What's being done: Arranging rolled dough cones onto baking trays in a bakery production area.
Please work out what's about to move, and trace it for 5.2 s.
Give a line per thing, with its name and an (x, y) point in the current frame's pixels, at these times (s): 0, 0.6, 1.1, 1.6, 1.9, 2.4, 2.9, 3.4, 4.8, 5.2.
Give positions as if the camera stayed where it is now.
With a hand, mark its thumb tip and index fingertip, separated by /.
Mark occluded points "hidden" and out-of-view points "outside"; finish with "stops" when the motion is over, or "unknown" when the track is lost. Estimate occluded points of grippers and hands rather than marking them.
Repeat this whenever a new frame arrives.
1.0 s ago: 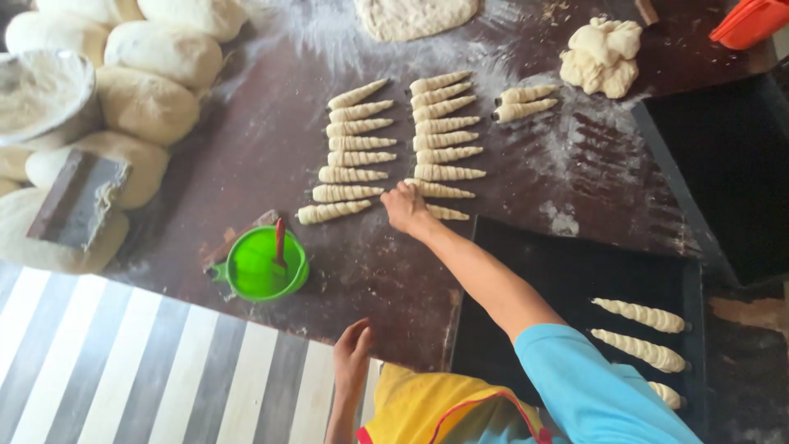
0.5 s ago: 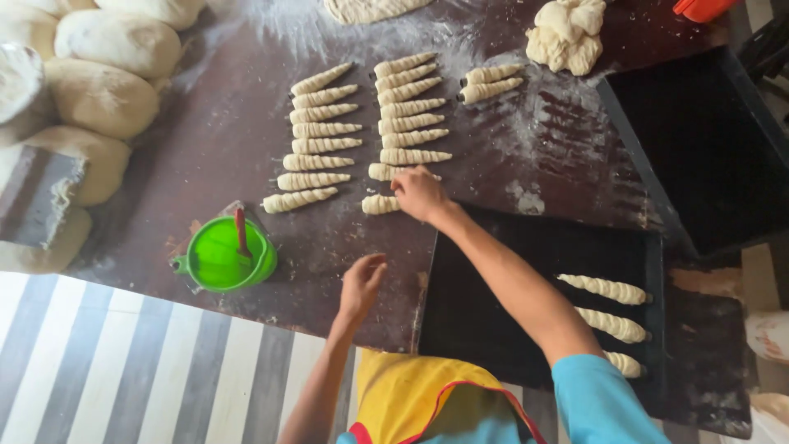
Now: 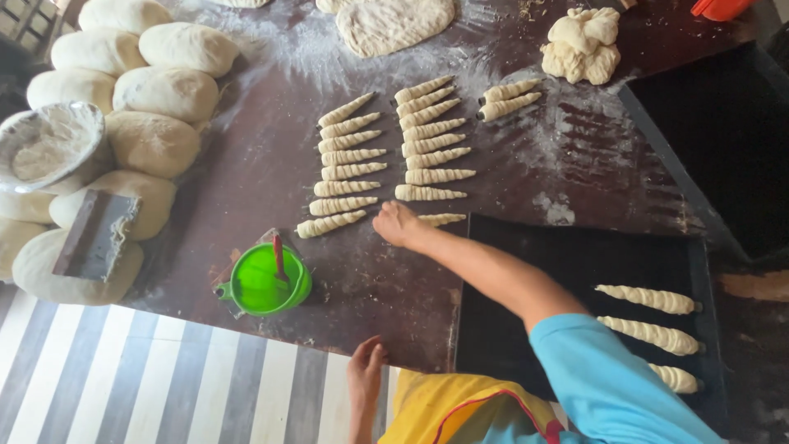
spiral dough cone: (430, 221) (550, 257) (669, 246) (660, 237) (659, 239) (633, 247) stops
spiral dough cone: (429, 194) (429, 194) (429, 194) (429, 194) (429, 194) (429, 194) (429, 194) (401, 182) (514, 345) (496, 353)
left hand: (381, 344)/(381, 336) (485, 282)/(488, 272) (587, 247)/(585, 242) (589, 242)/(592, 240) (585, 247)/(594, 242) (582, 250)/(574, 229) (439, 309)/(434, 293) (381, 297)/(380, 286) (460, 339)/(459, 339) (456, 341)/(453, 328)
right hand: (385, 226)/(387, 225) (595, 241)/(592, 241) (697, 256)/(700, 259) (694, 244)/(711, 248) (696, 243)/(704, 250) (701, 231)/(724, 224) (393, 201)/(389, 195) (375, 204)/(374, 200) (554, 350)/(562, 351) (445, 245)/(443, 240)

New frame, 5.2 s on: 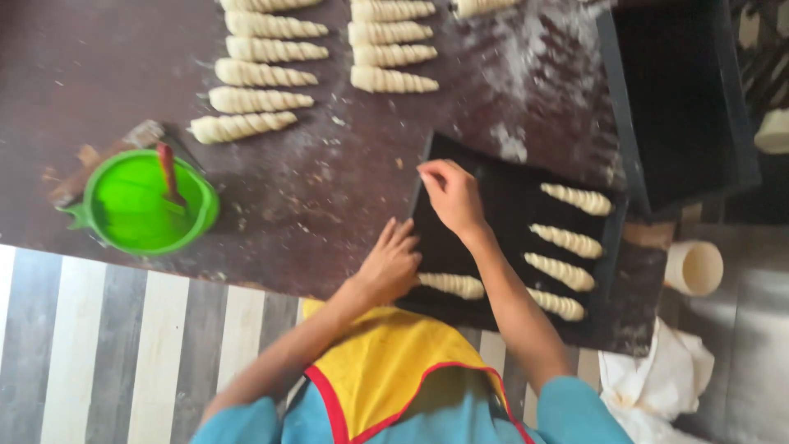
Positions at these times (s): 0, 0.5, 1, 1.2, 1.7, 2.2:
spiral dough cone: (392, 81) (396, 94) (455, 227) (464, 257) (443, 253) (452, 248)
left hand: (408, 276)/(405, 261) (324, 248)/(322, 231) (408, 223)/(404, 212) (432, 245)/(431, 239) (406, 245)/(416, 235) (413, 244)/(414, 238)
right hand: (426, 174)/(425, 168) (344, 89)/(341, 87) (512, 231)/(516, 234) (520, 265)/(519, 269) (497, 254)/(489, 261) (499, 248)/(495, 254)

